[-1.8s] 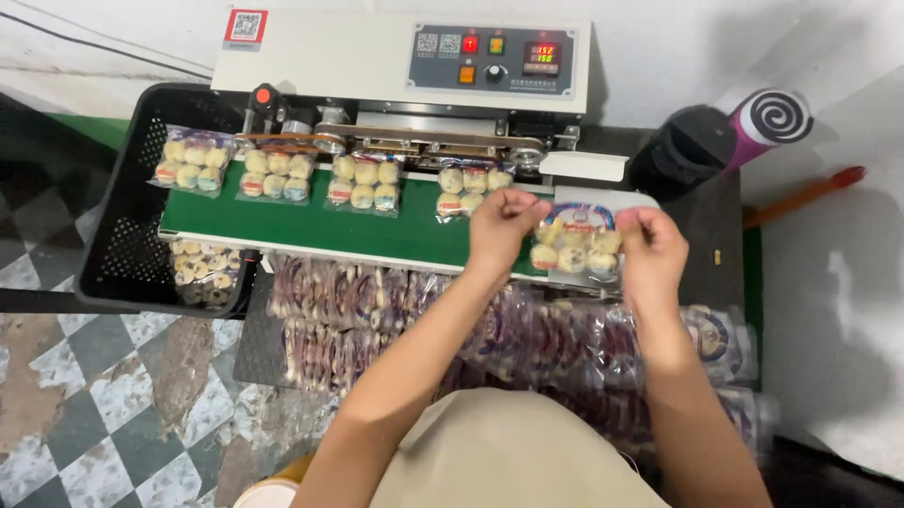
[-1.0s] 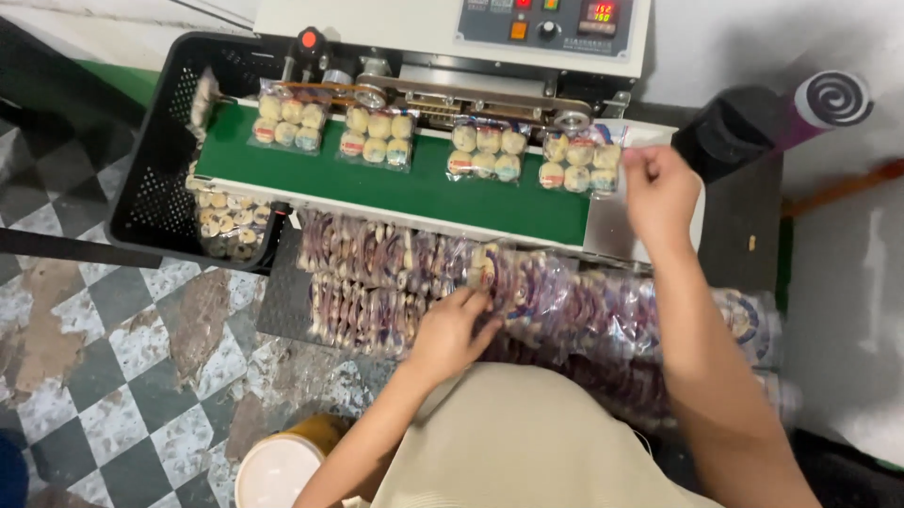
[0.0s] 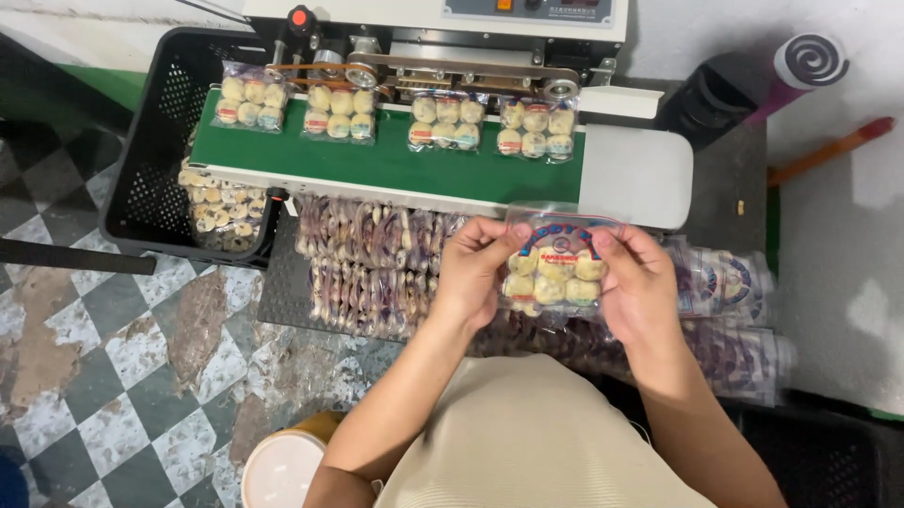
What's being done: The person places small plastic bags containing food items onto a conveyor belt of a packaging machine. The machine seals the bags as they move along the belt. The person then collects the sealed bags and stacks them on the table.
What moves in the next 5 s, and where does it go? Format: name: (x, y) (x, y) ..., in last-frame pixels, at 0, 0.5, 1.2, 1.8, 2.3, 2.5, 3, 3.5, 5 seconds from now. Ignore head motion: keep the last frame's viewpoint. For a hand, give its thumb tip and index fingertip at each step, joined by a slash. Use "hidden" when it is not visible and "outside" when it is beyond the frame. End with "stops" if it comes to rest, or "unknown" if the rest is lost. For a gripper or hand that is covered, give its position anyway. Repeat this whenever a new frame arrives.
clear bag of round pastries: (554, 265) (567, 250) (621, 139) (571, 121) (401, 67) stops
clear bag of round pastries: hidden hidden hidden hidden (548, 249) (561, 250) (553, 255) (572, 189) (491, 89)
left hand: (522, 226)/(511, 231) (533, 229)/(536, 198) (579, 128)/(564, 125) (517, 299)/(508, 286) (565, 276)/(557, 271) (548, 247)/(516, 211) (512, 216)/(487, 226) (537, 189)/(538, 178) (539, 190)/(530, 182)
right hand: (596, 233)/(597, 233) (593, 236)/(605, 207) (667, 106)/(664, 112) (622, 109)/(625, 116) (538, 290)/(546, 264) (549, 267)/(560, 248) (596, 219)/(617, 227) (608, 186)/(606, 179) (576, 254)/(587, 219)

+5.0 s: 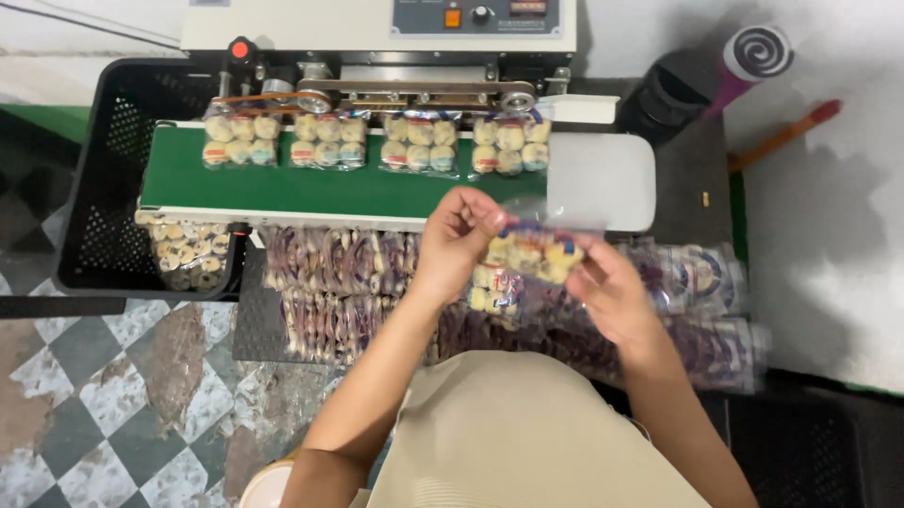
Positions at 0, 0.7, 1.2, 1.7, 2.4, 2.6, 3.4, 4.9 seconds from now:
clear bag of round pastries: (534, 248) (519, 275) (528, 237) (514, 186) (572, 129) (560, 112) (379, 125) (379, 125)
clear bag of round pastries: hidden hidden hidden hidden hidden hidden (513, 270) (553, 205)
left hand: (506, 214)/(496, 205) (515, 229)/(514, 229) (512, 208)/(507, 208) (489, 200)/(497, 176) (535, 131)/(520, 132) (516, 142)/(508, 131) (510, 249)/(508, 244) (504, 209)/(507, 207)
right hand: (549, 276)/(557, 237) (525, 236)/(542, 234) (563, 214)/(571, 216) (584, 195)/(567, 185) (621, 120)/(619, 124) (600, 105)/(600, 108) (578, 264)/(582, 259) (584, 205)/(590, 202)

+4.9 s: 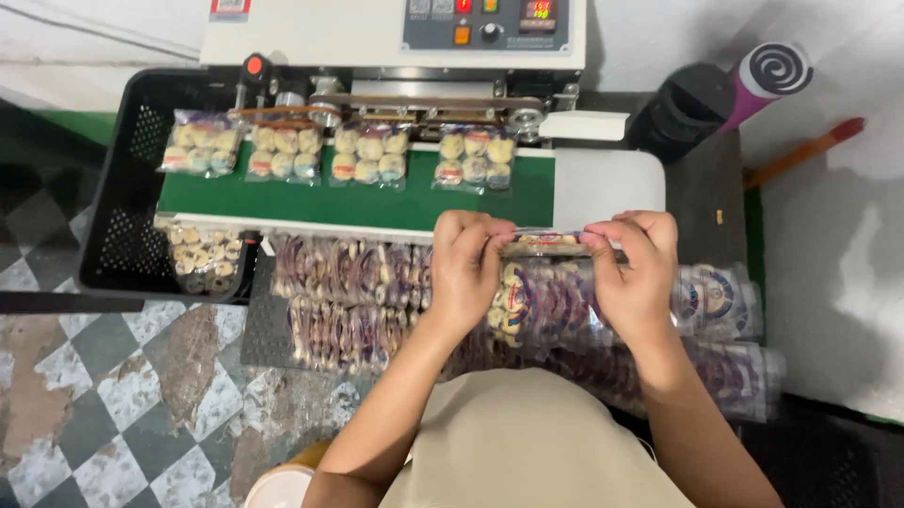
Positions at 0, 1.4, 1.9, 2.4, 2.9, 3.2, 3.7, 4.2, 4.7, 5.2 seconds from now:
clear bag of round pastries: (545, 244) (475, 164) stops
clear bag of round pastries: hidden (518, 303) (512, 282) (520, 271) (557, 226) (584, 173) (537, 156) (472, 164) stops
clear bag of round pastries: hidden hidden hidden hidden hidden hidden hidden (475, 311) (478, 302) (502, 279)
left hand: (507, 233)/(509, 232) (516, 272)/(509, 262) (490, 249)/(486, 255) (479, 255)/(491, 234) (529, 212)/(525, 204) (545, 156)/(531, 153) (541, 292)/(541, 285) (506, 261)/(495, 247) (472, 252)/(473, 250) (488, 248)/(502, 230)
right hand: (587, 231)/(593, 228) (572, 370)/(574, 282) (558, 263)/(563, 252) (571, 244)/(564, 232) (601, 206)/(604, 213) (631, 139)/(631, 143) (592, 129)/(597, 135) (561, 354)/(566, 272) (553, 252)/(557, 251) (583, 249)/(574, 234)

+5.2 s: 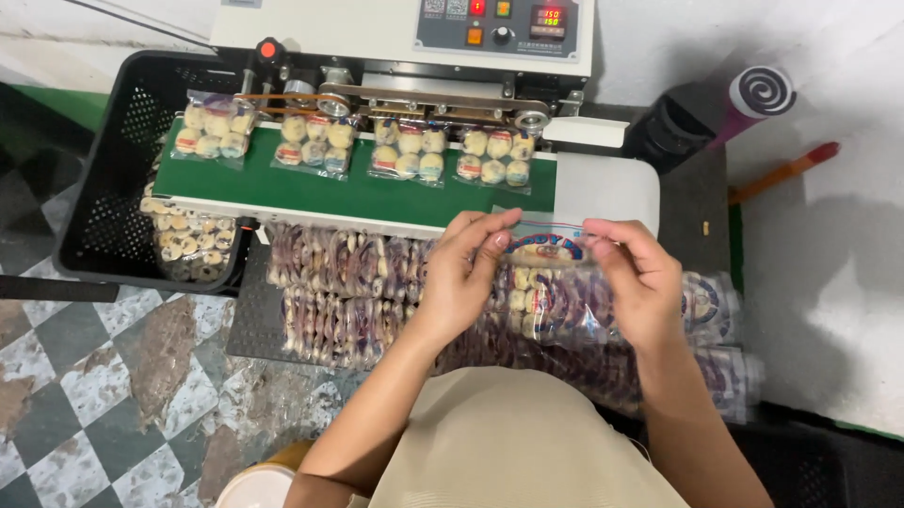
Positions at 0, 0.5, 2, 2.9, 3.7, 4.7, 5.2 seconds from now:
clear bag of round pastries: (545, 247) (588, 187) (375, 161) stops
clear bag of round pastries: hidden hidden (594, 270) (603, 209) (574, 140) (546, 149) (491, 173)
left hand: (504, 234)/(519, 217) (552, 186)/(542, 182) (553, 242)/(548, 238) (526, 227)/(527, 204) (537, 194)/(546, 191) (509, 195)/(509, 196) (570, 290)/(570, 276)
right hand: (596, 240)/(587, 225) (620, 179)/(627, 183) (601, 249)/(602, 253) (591, 228)/(604, 204) (604, 122)/(603, 130) (578, 129)/(586, 133) (589, 214)/(595, 216)

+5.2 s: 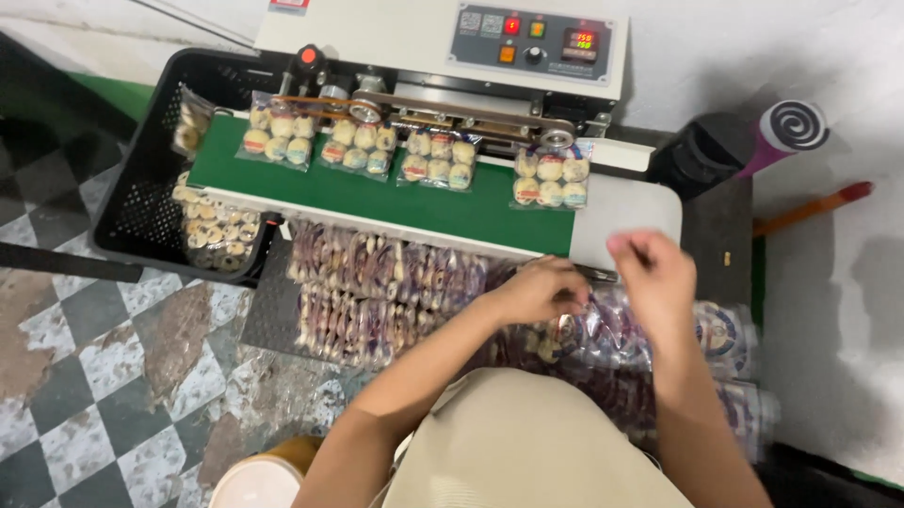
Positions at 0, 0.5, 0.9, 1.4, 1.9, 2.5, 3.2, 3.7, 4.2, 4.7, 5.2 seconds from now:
clear bag of round pastries: hidden (566, 332) (560, 322) (539, 307) (549, 288) (616, 225) (571, 175) (496, 159) stops
clear bag of round pastries: hidden hidden hidden hidden hidden hidden hidden (624, 298) (653, 290) (644, 247) (594, 166)
left hand: (586, 313)/(586, 299) (569, 321)/(564, 321) (545, 275)/(543, 266) (517, 266)/(516, 271) (504, 260)/(514, 251) (581, 202)/(566, 198) (591, 301)/(603, 278) (587, 268)/(563, 254) (568, 263)/(581, 240) (582, 218)/(580, 212) (544, 194)/(563, 194)
right hand: (611, 239)/(617, 242) (624, 348)/(628, 329) (592, 286)/(597, 287) (559, 284)/(568, 269) (591, 266)/(608, 269) (651, 211)/(662, 213) (624, 156)/(625, 165) (611, 327)/(641, 277) (643, 271)/(643, 262) (647, 231)/(659, 233) (621, 149)/(619, 152)

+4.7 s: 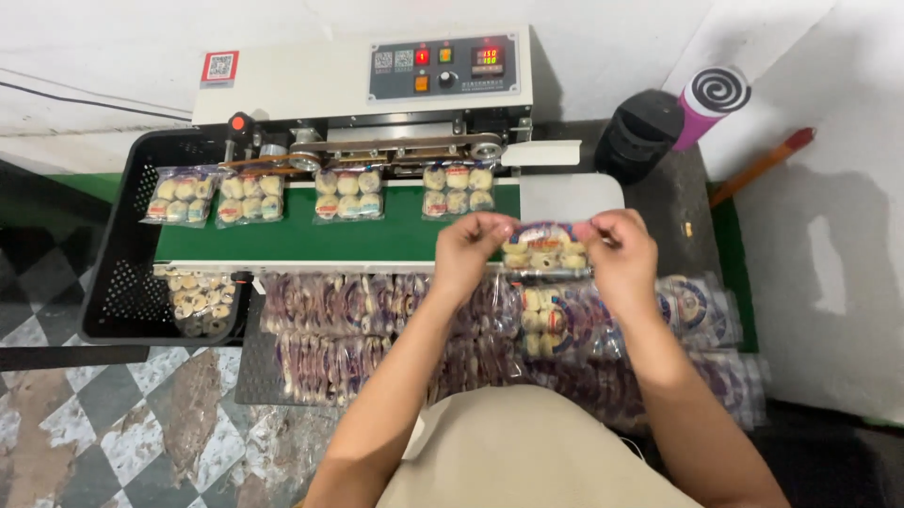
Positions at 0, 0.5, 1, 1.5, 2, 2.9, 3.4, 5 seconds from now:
clear bag of round pastries: (545, 248) (517, 175) (473, 195) stops
clear bag of round pastries: hidden hidden hidden (559, 304) (516, 280) (544, 186) (485, 187) (485, 187)
left hand: (515, 226)/(512, 220) (481, 209)/(497, 206) (568, 302)/(566, 293) (535, 269)/(516, 269) (481, 283)/(485, 258) (507, 199)/(493, 184) (454, 305)/(458, 298) (447, 275)/(446, 279)
right hand: (581, 225)/(592, 225) (555, 150)/(554, 153) (585, 218)/(587, 224) (603, 278)/(604, 277) (557, 268)/(544, 261) (578, 155)/(580, 158) (559, 218)/(575, 233) (502, 267)/(513, 263)

